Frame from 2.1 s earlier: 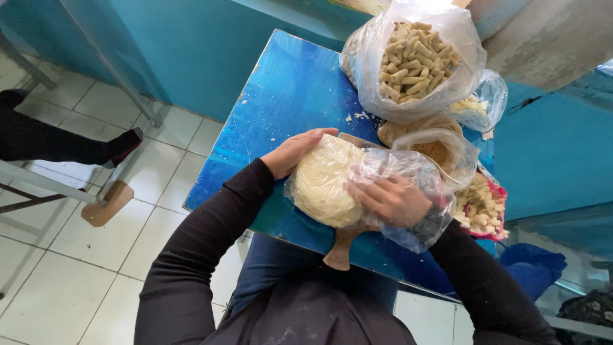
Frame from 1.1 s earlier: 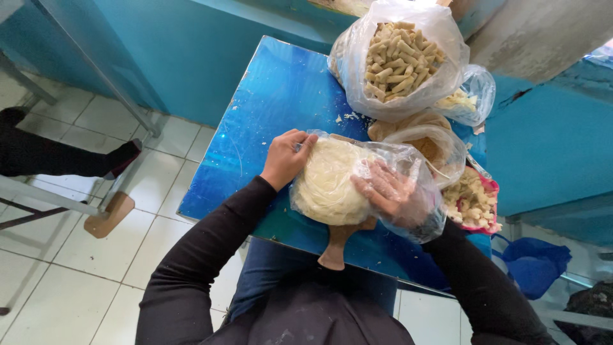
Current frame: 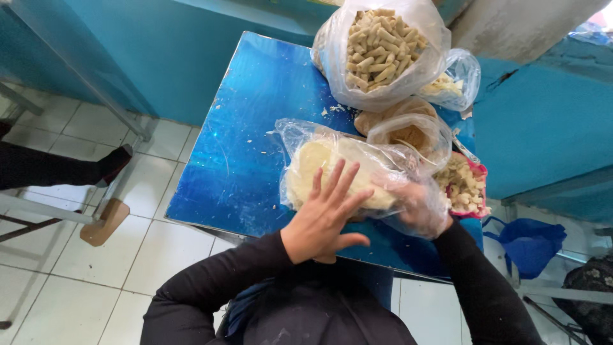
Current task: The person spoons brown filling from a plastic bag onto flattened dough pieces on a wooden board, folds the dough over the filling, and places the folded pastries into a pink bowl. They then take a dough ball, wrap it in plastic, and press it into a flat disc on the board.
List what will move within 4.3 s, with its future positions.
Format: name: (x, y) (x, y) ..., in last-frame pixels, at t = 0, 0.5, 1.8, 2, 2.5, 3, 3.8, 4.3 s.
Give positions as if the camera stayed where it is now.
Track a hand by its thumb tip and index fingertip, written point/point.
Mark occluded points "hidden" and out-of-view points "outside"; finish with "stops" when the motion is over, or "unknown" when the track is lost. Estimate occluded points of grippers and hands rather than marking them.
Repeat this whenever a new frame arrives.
clear plastic bag of round dough wrappers: (335, 174) (334, 178) (285, 165) (279, 153) (288, 90) (271, 78) stops
stack of round dough wrappers: (369, 182) (428, 211) (436, 214) (430, 209) (419, 130) (336, 147) (320, 125) (313, 129)
left hand: (364, 238)/(367, 186) (338, 215)/(350, 171) (281, 176)/(264, 143) (278, 175)/(284, 160) (289, 92)/(297, 86) (298, 121)/(338, 129) (286, 112)/(314, 107) (273, 117)/(304, 109)
right hand: (389, 202)/(372, 175) (459, 215)/(446, 201) (477, 206)/(462, 192) (469, 199)/(455, 186) (454, 134)/(452, 118) (319, 191)/(328, 156) (351, 145)/(354, 138) (349, 147)/(357, 132)

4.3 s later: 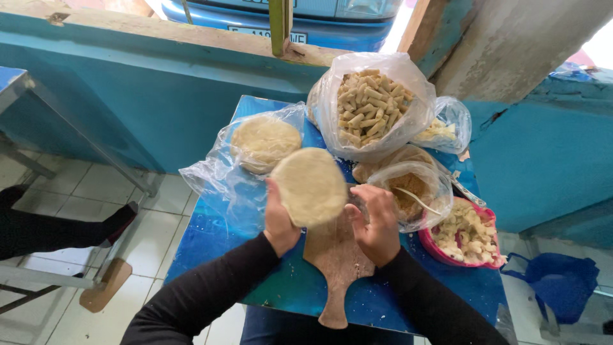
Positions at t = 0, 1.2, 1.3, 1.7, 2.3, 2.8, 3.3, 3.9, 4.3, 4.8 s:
stack of round dough wrappers: (309, 187) (338, 187) (338, 188) (337, 188) (339, 191) (341, 191) (341, 192) (342, 206) (342, 214) (344, 216)
left hand: (268, 179)/(300, 168) (330, 213)/(329, 180) (333, 213)/(329, 179) (329, 215)/(328, 179) (333, 217)/(329, 181) (336, 221)/(330, 181) (336, 221)/(330, 180) (335, 228)/(338, 191) (337, 214)/(334, 196) (322, 216)/(331, 190)
right hand: (346, 207)/(352, 191) (340, 220)/(345, 212) (340, 219)/(345, 208) (343, 216)/(348, 212) (351, 207)/(351, 202) (346, 216)/(351, 212) (354, 210)/(347, 203) (364, 194)/(364, 194) (357, 200)/(354, 196) (379, 183)/(381, 186)

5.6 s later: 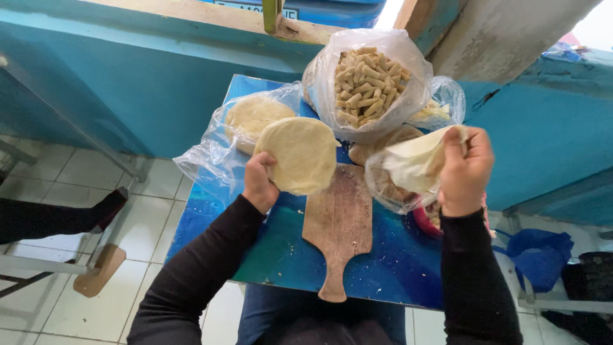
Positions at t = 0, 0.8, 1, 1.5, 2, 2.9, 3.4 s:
stack of round dough wrappers: (296, 155) (293, 154) (298, 154) (320, 169) (320, 172) (316, 168) (309, 164)
single thin dough wrapper: (418, 160) (330, 212) (335, 208) (337, 216) (342, 211) (335, 210) (337, 209)
left hand: (274, 158)/(283, 138) (275, 159)/(279, 141) (279, 156)/(290, 144) (292, 166)/(311, 157) (295, 168)/(311, 160) (291, 166)/(307, 156) (285, 162)/(302, 151)
right hand: (445, 131)/(444, 139) (349, 197)/(343, 181) (356, 187)/(351, 175) (352, 201)/(357, 196) (370, 194)/(372, 186) (353, 223)/(352, 214) (344, 251)/(338, 238)

